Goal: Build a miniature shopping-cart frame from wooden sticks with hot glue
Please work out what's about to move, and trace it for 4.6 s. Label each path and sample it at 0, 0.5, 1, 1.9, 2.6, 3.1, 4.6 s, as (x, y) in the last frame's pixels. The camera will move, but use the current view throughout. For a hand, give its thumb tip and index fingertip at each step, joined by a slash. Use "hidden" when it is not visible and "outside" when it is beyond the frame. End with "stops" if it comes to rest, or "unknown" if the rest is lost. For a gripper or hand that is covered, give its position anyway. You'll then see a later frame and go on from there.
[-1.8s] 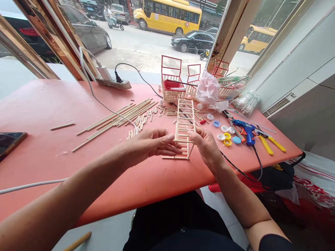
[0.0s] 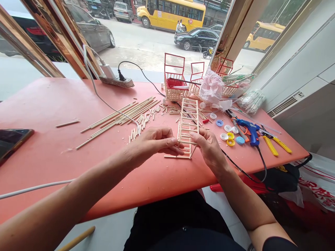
right hand: (189, 133)/(188, 139) (188, 132)/(191, 142) (189, 132)/(191, 142) (189, 132)/(192, 143) (190, 133)/(195, 144) (188, 133)/(192, 143) (190, 133)/(191, 143)

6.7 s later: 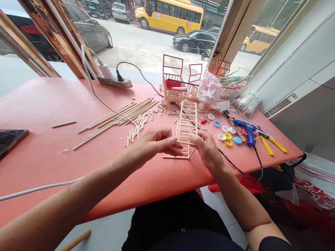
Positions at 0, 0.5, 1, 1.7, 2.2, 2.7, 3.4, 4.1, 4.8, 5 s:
blue hot glue gun: (248, 130) (248, 130) (248, 130) (248, 130) (248, 130) (248, 130) (275, 122) (236, 141) (232, 142) (231, 141)
right hand: (187, 134)/(190, 144) (188, 133)/(191, 143) (187, 133)/(190, 144) (203, 128)/(198, 147) (255, 138)/(252, 138) (256, 139)/(257, 142) (265, 134)/(264, 135) (238, 152)/(228, 152) (233, 152)/(226, 155) (233, 151)/(225, 154)

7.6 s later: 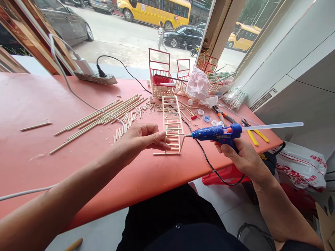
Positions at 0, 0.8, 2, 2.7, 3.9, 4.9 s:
blue hot glue gun: (220, 135) (226, 133) (220, 130) (218, 131) (241, 109) (239, 121)
right hand: (220, 144)/(213, 145) (225, 143)/(216, 146) (222, 135)/(215, 143) (219, 138)/(214, 147) (245, 118)/(233, 127) unknown

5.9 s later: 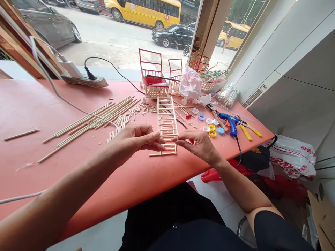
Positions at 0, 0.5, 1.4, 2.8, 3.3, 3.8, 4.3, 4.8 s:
right hand: (175, 142)/(173, 142) (174, 142)/(173, 144) (174, 142)/(173, 144) (181, 143)/(174, 134) (182, 142)/(173, 135) (181, 144)/(175, 131) (180, 145)/(175, 136) (181, 144)/(175, 136)

